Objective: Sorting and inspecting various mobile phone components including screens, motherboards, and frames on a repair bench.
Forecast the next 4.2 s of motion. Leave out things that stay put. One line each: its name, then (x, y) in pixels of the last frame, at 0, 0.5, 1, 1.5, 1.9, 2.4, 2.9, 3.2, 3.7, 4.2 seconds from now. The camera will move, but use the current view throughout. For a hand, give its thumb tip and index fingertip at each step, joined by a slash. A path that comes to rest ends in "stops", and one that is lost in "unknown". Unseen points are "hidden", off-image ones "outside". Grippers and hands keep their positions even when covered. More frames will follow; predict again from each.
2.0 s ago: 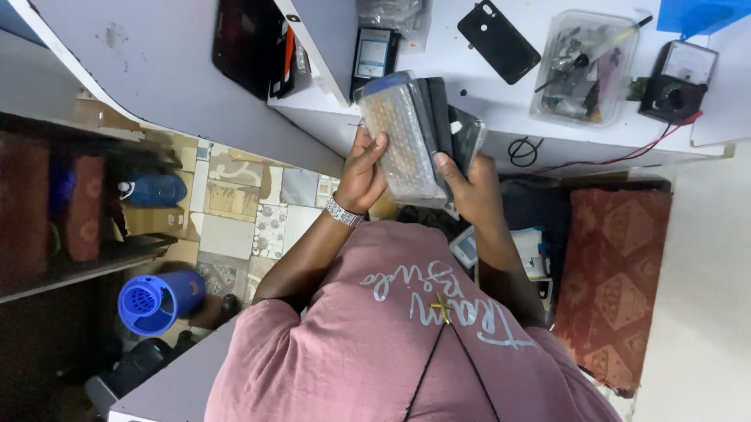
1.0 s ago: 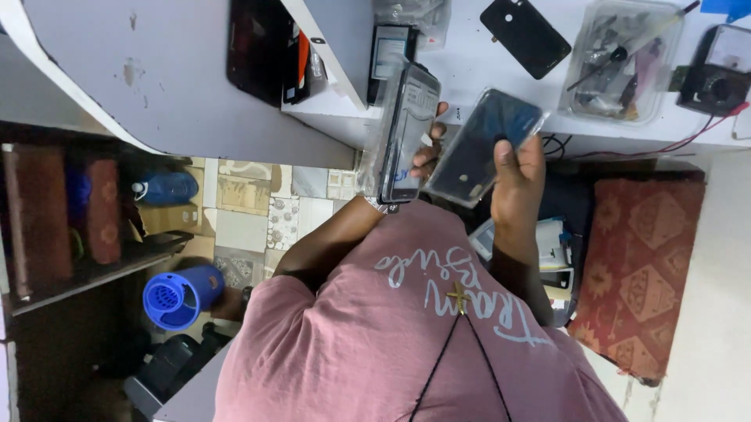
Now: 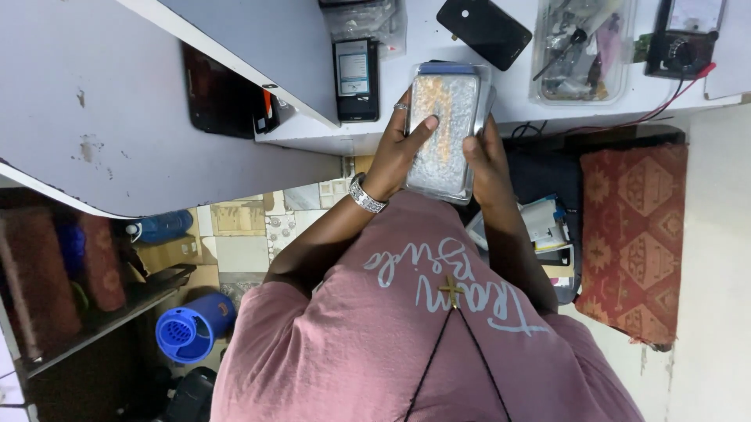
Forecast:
stack of wrapped phone parts: (445, 129) (426, 119) (414, 118) (435, 69) (456, 45) (454, 61) (440, 75) (461, 26) (422, 2) (428, 1)
black phone back cover: (483, 30) (483, 30) (509, 21) (518, 1) stops
left hand: (438, 118)/(416, 80) (420, 108)/(412, 102) (412, 108)/(376, 102) (435, 54)/(397, 50) (451, 45)/(411, 36) (437, 80)/(432, 82) (435, 80)/(411, 46) (437, 96)/(397, 60) (442, 125)/(430, 81) (443, 92)/(436, 51)
right hand: (459, 134)/(473, 92) (465, 120)/(477, 90) (437, 39)/(463, 2) (481, 75)/(486, 45) (460, 81)/(494, 41) (431, 126)/(438, 83) (455, 94)/(488, 53) (456, 32)/outside outside outside

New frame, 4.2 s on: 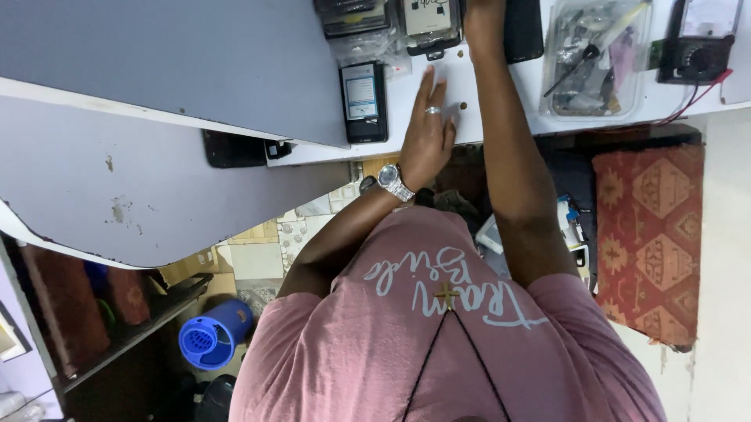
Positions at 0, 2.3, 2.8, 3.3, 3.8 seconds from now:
stack of wrapped phone parts: (431, 21) (448, 11) stops
black phone back cover: (523, 27) hidden outside stops
blue and white screen protector pack: (489, 234) hidden (543, 236) (539, 225) (537, 221)
left hand: (450, 115)/(442, 76) (414, 189)/(430, 173) (437, 211)/(441, 201) (436, 223)/(435, 214) (462, 214)/(464, 208)

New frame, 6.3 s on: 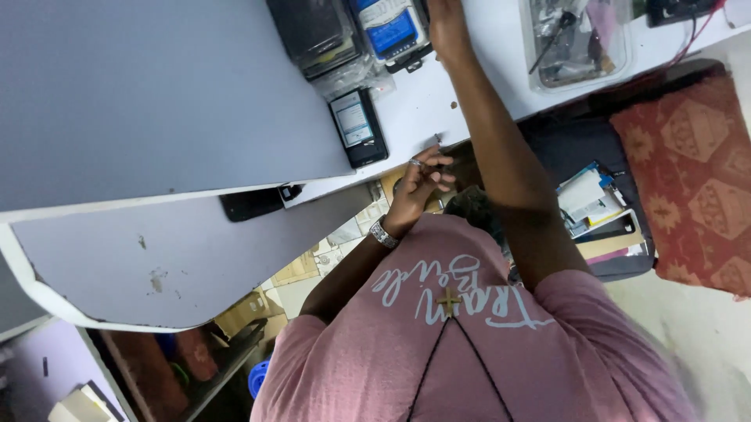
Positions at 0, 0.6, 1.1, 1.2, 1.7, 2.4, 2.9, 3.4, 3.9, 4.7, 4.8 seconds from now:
opened white phone frame: (614, 220) (614, 220) (618, 208) (622, 207) (629, 212) (599, 230) (624, 259) (601, 258) (574, 230) (506, 157) (487, 130)
flat grey phone battery: hidden hidden hidden hidden hidden (577, 222) (599, 250) (572, 254) (551, 228) (483, 157) (467, 131)
left hand: (438, 174)/(439, 146) (513, 214)/(506, 210) (542, 240)/(529, 234) (530, 234)/(522, 231) (523, 238)/(521, 230) (517, 226)/(504, 220) (538, 240)/(517, 231) (599, 207)/(576, 191) (518, 163)/(528, 153) (450, 195)/(459, 185) (449, 188)/(450, 169)

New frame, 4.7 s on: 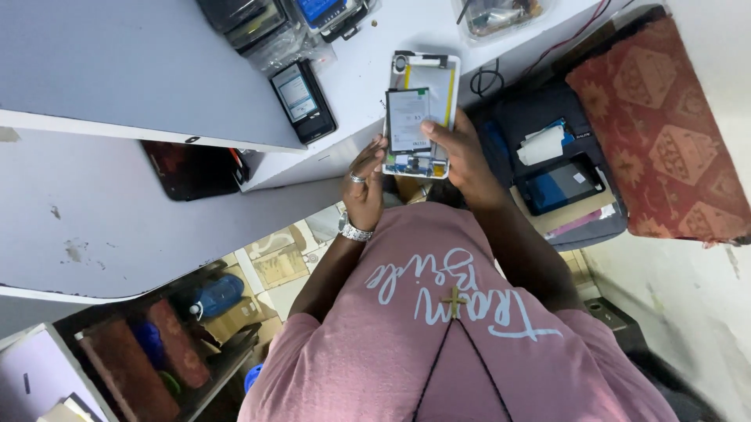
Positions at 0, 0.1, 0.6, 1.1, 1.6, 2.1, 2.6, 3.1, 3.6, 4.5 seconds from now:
stack of wrapped phone parts: (340, 19) (340, 19) (340, 19) (340, 19) outside outside outside outside outside outside
blue and white screen protector pack: (322, 8) (322, 8) (322, 8) (322, 8) outside outside outside outside outside outside
opened white phone frame: (422, 114) (405, 90) outside outside outside outside (400, 4) outside outside hidden
flat grey phone battery: (408, 120) (391, 97) outside outside outside outside (387, 25) outside (401, 36) hidden
left hand: (379, 161)/(385, 149) (379, 155)/(375, 134) (391, 64)/(374, 31) (367, 67)/(356, 52) (310, 5)/(319, 9) outside/(339, 3) outside outside (266, 2)/outside (313, 15)/(318, 16)
right hand: (422, 124)/(427, 104) (405, 106)/(410, 75) outside outside outside outside (403, 29)/outside (352, 22)/outside (402, 35)/(413, 29) outside

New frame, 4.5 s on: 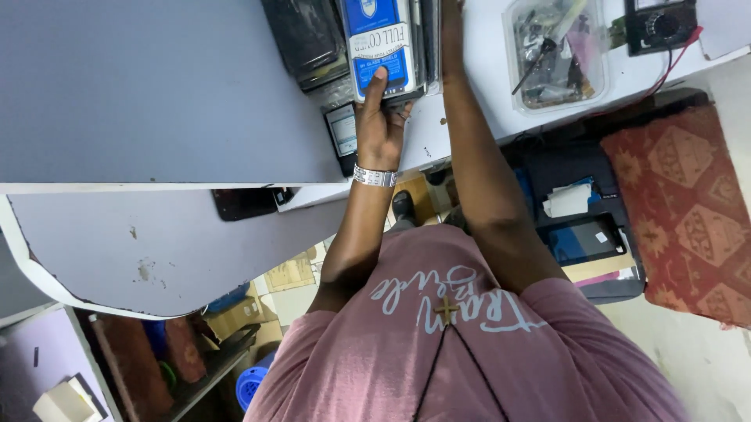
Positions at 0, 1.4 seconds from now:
left hand: (384, 71)/(386, 69) (400, 98)/(383, 93)
right hand: outside (455, 33)/(457, 46)

